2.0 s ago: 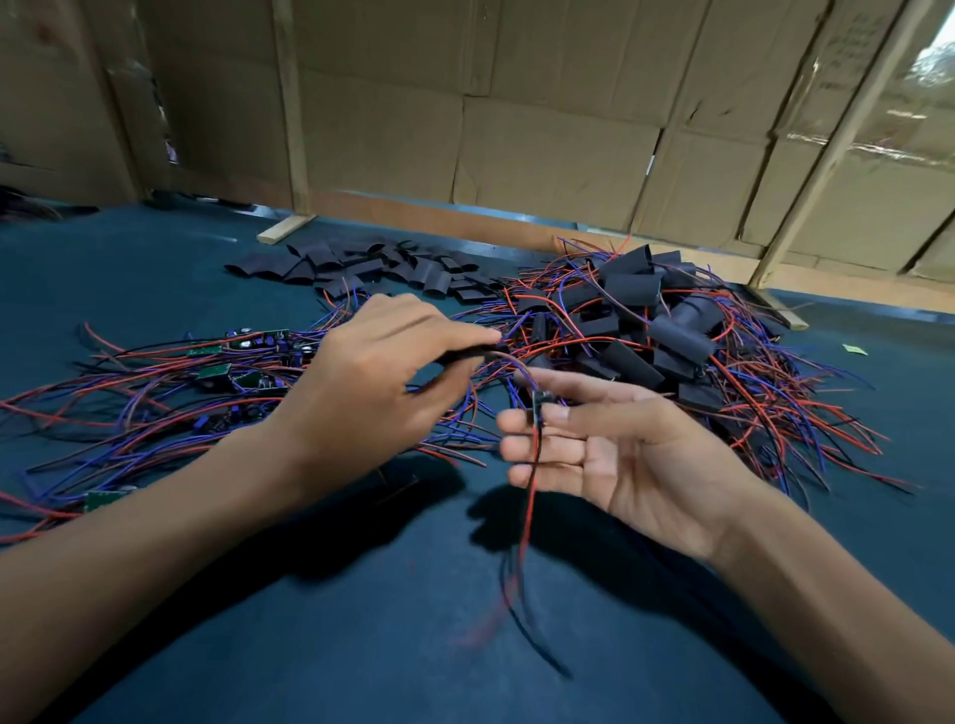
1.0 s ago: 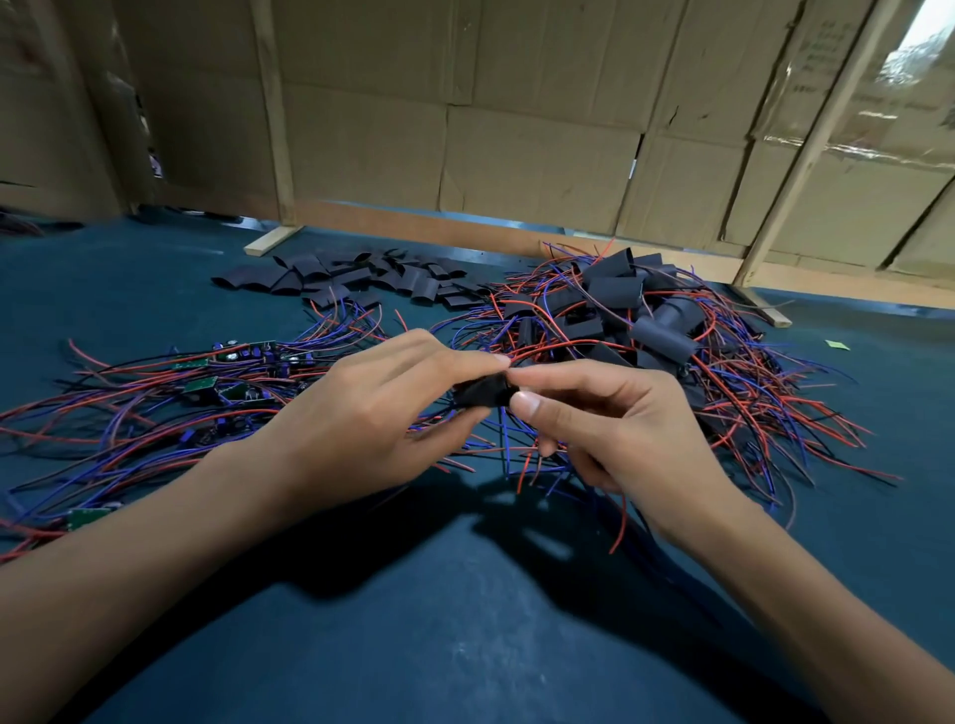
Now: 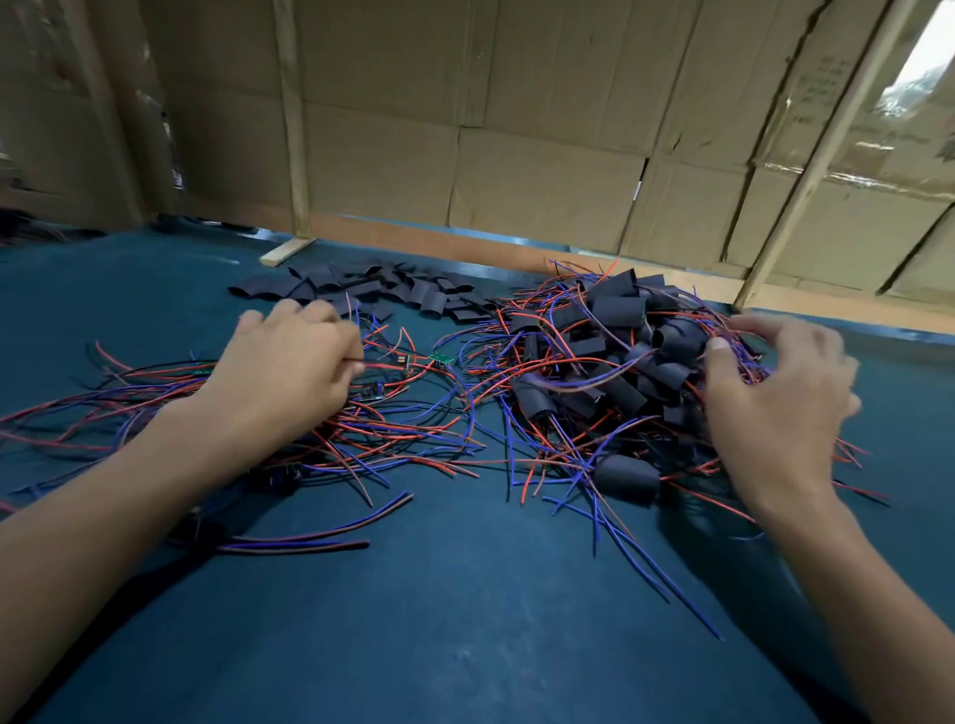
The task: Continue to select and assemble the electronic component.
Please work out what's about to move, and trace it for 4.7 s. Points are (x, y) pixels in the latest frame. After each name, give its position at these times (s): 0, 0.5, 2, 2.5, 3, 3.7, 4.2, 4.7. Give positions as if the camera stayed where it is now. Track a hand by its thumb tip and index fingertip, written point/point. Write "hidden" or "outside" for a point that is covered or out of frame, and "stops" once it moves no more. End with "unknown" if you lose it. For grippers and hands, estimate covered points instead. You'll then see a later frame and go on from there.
small circuit board with wires: hidden (487, 346) (668, 387) (627, 385) (618, 369) (638, 379) (562, 438) (561, 371)
black heat-shrink sleeve: hidden hidden hidden (461, 376) (470, 382) (458, 362) (470, 391) (435, 357)
left hand: (358, 360)/(350, 358) (479, 342)/(475, 337) (433, 287)/(420, 251) (467, 405)/(460, 303) (479, 413)/(464, 303) (467, 393)/(447, 290) (482, 398)/(505, 332) (451, 360)/(457, 290)
right hand: (721, 343)/(728, 326) (511, 419)/(532, 341) (682, 305)/(631, 321) (624, 352)/(612, 338) (625, 348)/(616, 343) (600, 378)/(598, 368) (541, 447)/(529, 376) (547, 396)/(541, 369)

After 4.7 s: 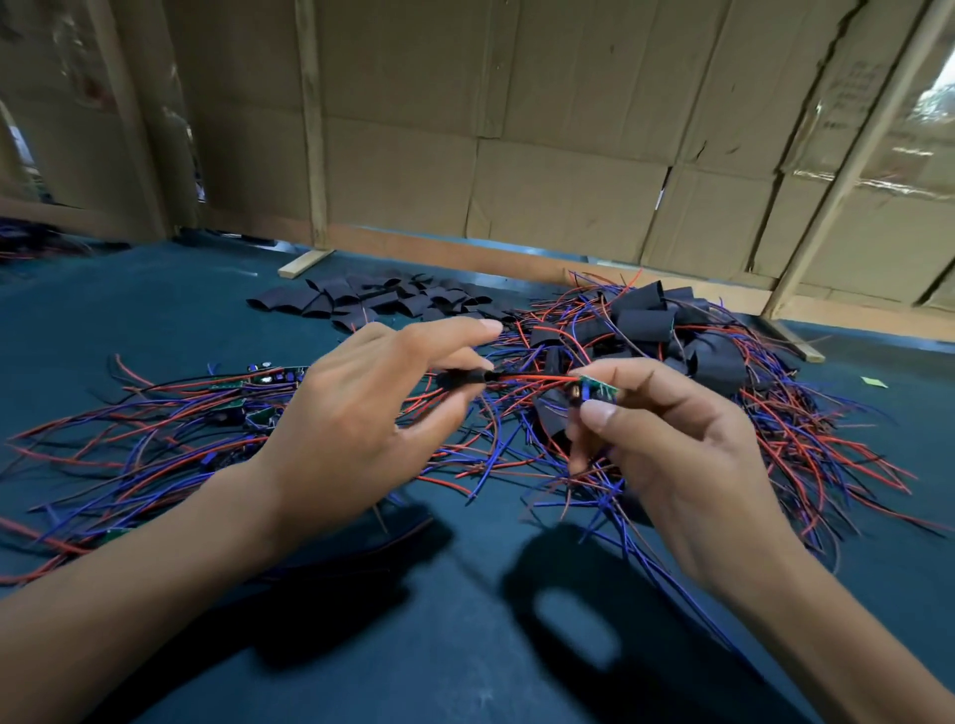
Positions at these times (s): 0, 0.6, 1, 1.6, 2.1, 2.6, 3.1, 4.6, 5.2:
small circuit board with wires: (594, 393) (537, 417) (525, 422) hidden hidden hidden hidden hidden hidden
black heat-shrink sleeve: (461, 378) (511, 410) (515, 420) (708, 360) stops
small circuit board with wires: hidden hidden hidden (373, 403) (352, 386) (580, 417) (623, 397) (750, 388) (726, 398)
black heat-shrink sleeve: hidden hidden hidden hidden hidden hidden (431, 325) (494, 365) (520, 406)
left hand: (475, 378)/(483, 306) (507, 420)/(534, 349) (507, 416)/(537, 363) (364, 399)/(353, 396) (371, 391)/(349, 377) (576, 437)/(593, 358) (418, 338)/(429, 332) (490, 388)/(505, 359) (530, 436)/(531, 386)
right hand: (580, 419)/(571, 390) (547, 449)/(550, 428) (530, 454)/(515, 411) (715, 365)/(722, 374) (710, 401)/(679, 335) (544, 412)/(522, 451) (585, 406)/(572, 388) (677, 385)/(671, 373) (631, 397)/(632, 395)

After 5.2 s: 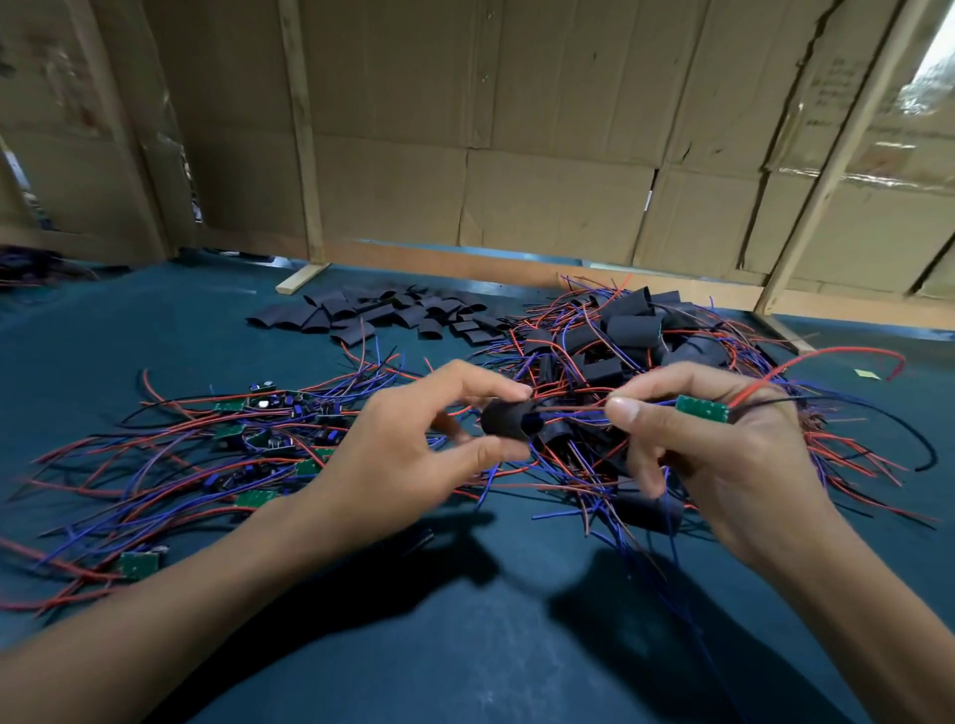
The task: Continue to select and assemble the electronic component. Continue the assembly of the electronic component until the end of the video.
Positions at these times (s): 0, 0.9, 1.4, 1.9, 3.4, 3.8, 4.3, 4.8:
small circuit board with wires: (701, 409) (549, 441) (547, 446) (544, 444) hidden hidden hidden hidden
black heat-shrink sleeve: (510, 419) (507, 430) (521, 456) (518, 452) hidden hidden hidden hidden
small circuit board with wires: (460, 385) (460, 385) (460, 385) (460, 385) (462, 381) (457, 266) (625, 441) (580, 460)
left hand: (520, 449)/(520, 400) (515, 451)/(511, 397) (529, 470)/(530, 430) (546, 472)/(548, 424) (455, 388)/(475, 379) (465, 277)/(472, 249) (628, 432)/(633, 405) (596, 437)/(598, 400)
right hand: (612, 411)/(615, 407) (566, 447)/(577, 435) (540, 459)/(563, 440) (546, 448)/(548, 457) (702, 355)/(689, 350) (748, 340)/(738, 329) (626, 368)/(583, 372) (599, 401)/(554, 410)

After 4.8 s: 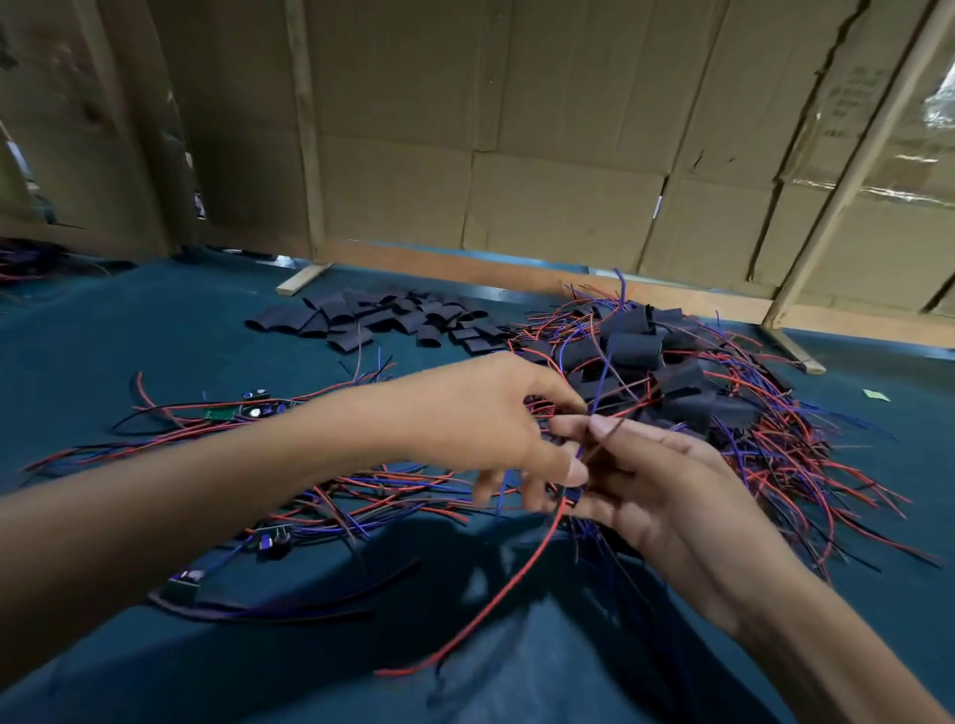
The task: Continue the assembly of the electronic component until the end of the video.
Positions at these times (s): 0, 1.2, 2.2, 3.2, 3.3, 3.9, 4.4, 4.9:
small circuit board with wires: (571, 487) (584, 526) (649, 481) (655, 487) (657, 484) (663, 501) (556, 537) (576, 438)
black heat-shrink sleeve: hidden (421, 294) (467, 417) (468, 425) (469, 426) (473, 434) (470, 462) (458, 425)
left hand: (586, 468)/(592, 427) (422, 292)/(423, 272) (465, 446)/(478, 382) (462, 453)/(475, 390) (462, 454)/(475, 391) (465, 461)/(482, 399) (468, 457)/(484, 450) (450, 429)/(471, 402)
right hand: (592, 430)/(545, 435) (527, 495)/(502, 448) (623, 419)/(618, 381) (619, 433)/(612, 409) (621, 430)/(612, 409) (605, 453)/(597, 437) (522, 518)/(516, 441) (581, 436)/(532, 422)

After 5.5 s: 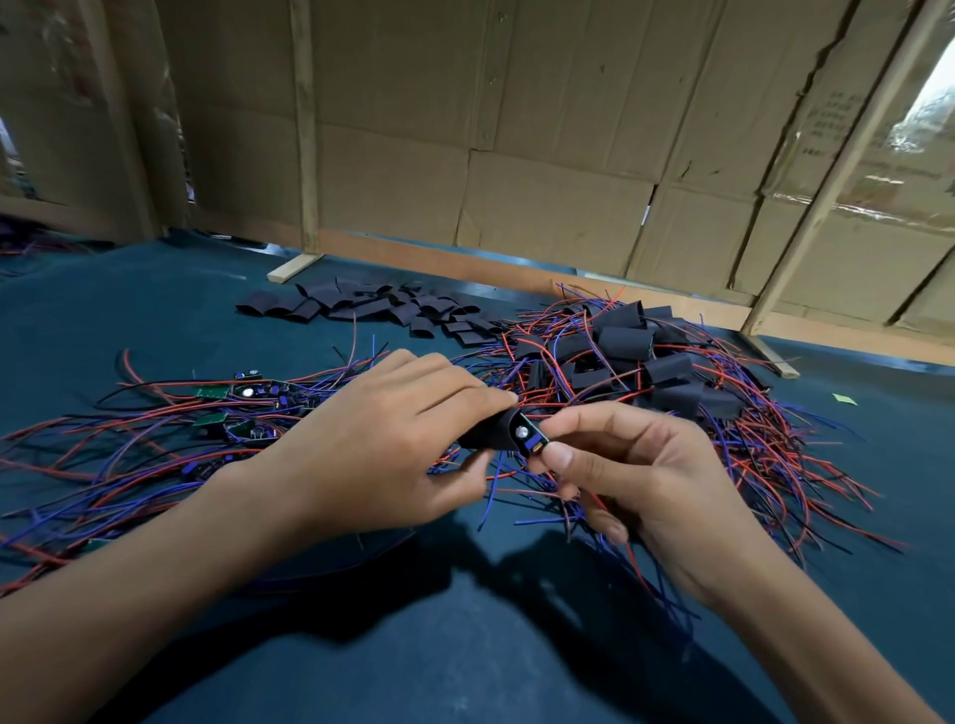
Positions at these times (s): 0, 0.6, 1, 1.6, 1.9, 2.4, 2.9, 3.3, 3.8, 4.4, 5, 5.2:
small circuit board with wires: (527, 436) (532, 437) (545, 468) hidden hidden hidden hidden hidden hidden hidden hidden hidden
black heat-shrink sleeve: (489, 430) (500, 432) (530, 465) (687, 363) (692, 388) hidden hidden hidden hidden hidden hidden hidden
small circuit board with wires: hidden hidden hidden (333, 410) (343, 309) (512, 393) (561, 513) (548, 533) (577, 528) (611, 513) (589, 521) (550, 474)
black heat-shrink sleeve: hidden hidden hidden hidden hidden hidden hidden hidden (464, 313) (438, 357) (460, 364) (514, 419)
left hand: (482, 439)/(500, 396) (482, 438)/(503, 397) (509, 461)/(529, 418) (343, 416)/(344, 405) (374, 315)/(373, 287) (494, 386)/(525, 371) (518, 342)/(489, 352) (429, 330)/(422, 332) (476, 327)/(480, 303) (424, 347)/(470, 350) (462, 371)/(487, 343) (511, 443)/(524, 378)
right hand: (550, 460)/(539, 441) (549, 457)/(537, 452) (532, 469)/(531, 465) (736, 402)/(692, 352) (736, 434)/(751, 332) (596, 372)/(551, 376) (520, 466)/(496, 474) (510, 467)/(490, 475) (535, 438)/(505, 475) (565, 449)/(543, 478) (519, 467)/(520, 487) (555, 499)/(512, 419)

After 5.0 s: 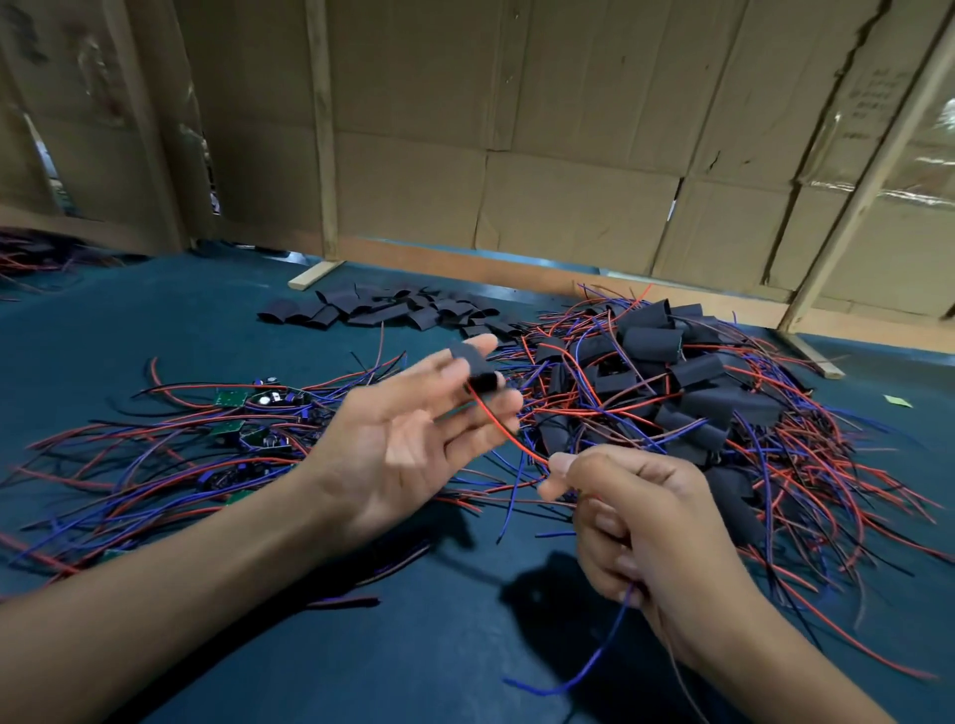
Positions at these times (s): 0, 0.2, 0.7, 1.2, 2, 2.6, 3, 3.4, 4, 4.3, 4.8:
small circuit board with wires: (615, 537) (571, 485) (556, 466) (553, 447) (565, 431) (541, 448) (542, 448) hidden hidden hidden hidden
black heat-shrink sleeve: (475, 369) (533, 426) (529, 429) (518, 425) (525, 422) (514, 440) (528, 449) (713, 343) (713, 411) (718, 413) (728, 416)
small circuit board with wires: hidden hidden hidden hidden hidden hidden hidden hidden (382, 428) (387, 395) (451, 309)
left hand: (476, 376)/(503, 346) (529, 452)/(543, 383) (532, 462)/(549, 406) (520, 455)/(537, 413) (516, 417)/(560, 406) (527, 394)/(589, 421) (537, 435)/(571, 414) (445, 390)/(492, 348) (392, 446)/(404, 430) (413, 402)/(416, 394) (464, 334)/(452, 264)
right hand: (538, 477)/(539, 499) (577, 513)/(531, 426) (534, 492)/(536, 464) (566, 463)/(567, 429) (583, 446)/(584, 431) (550, 472)/(563, 447) (545, 469)/(542, 448) (728, 357)/(781, 326) (700, 421)/(668, 379) (641, 442)/(603, 415) (582, 451)/(565, 432)

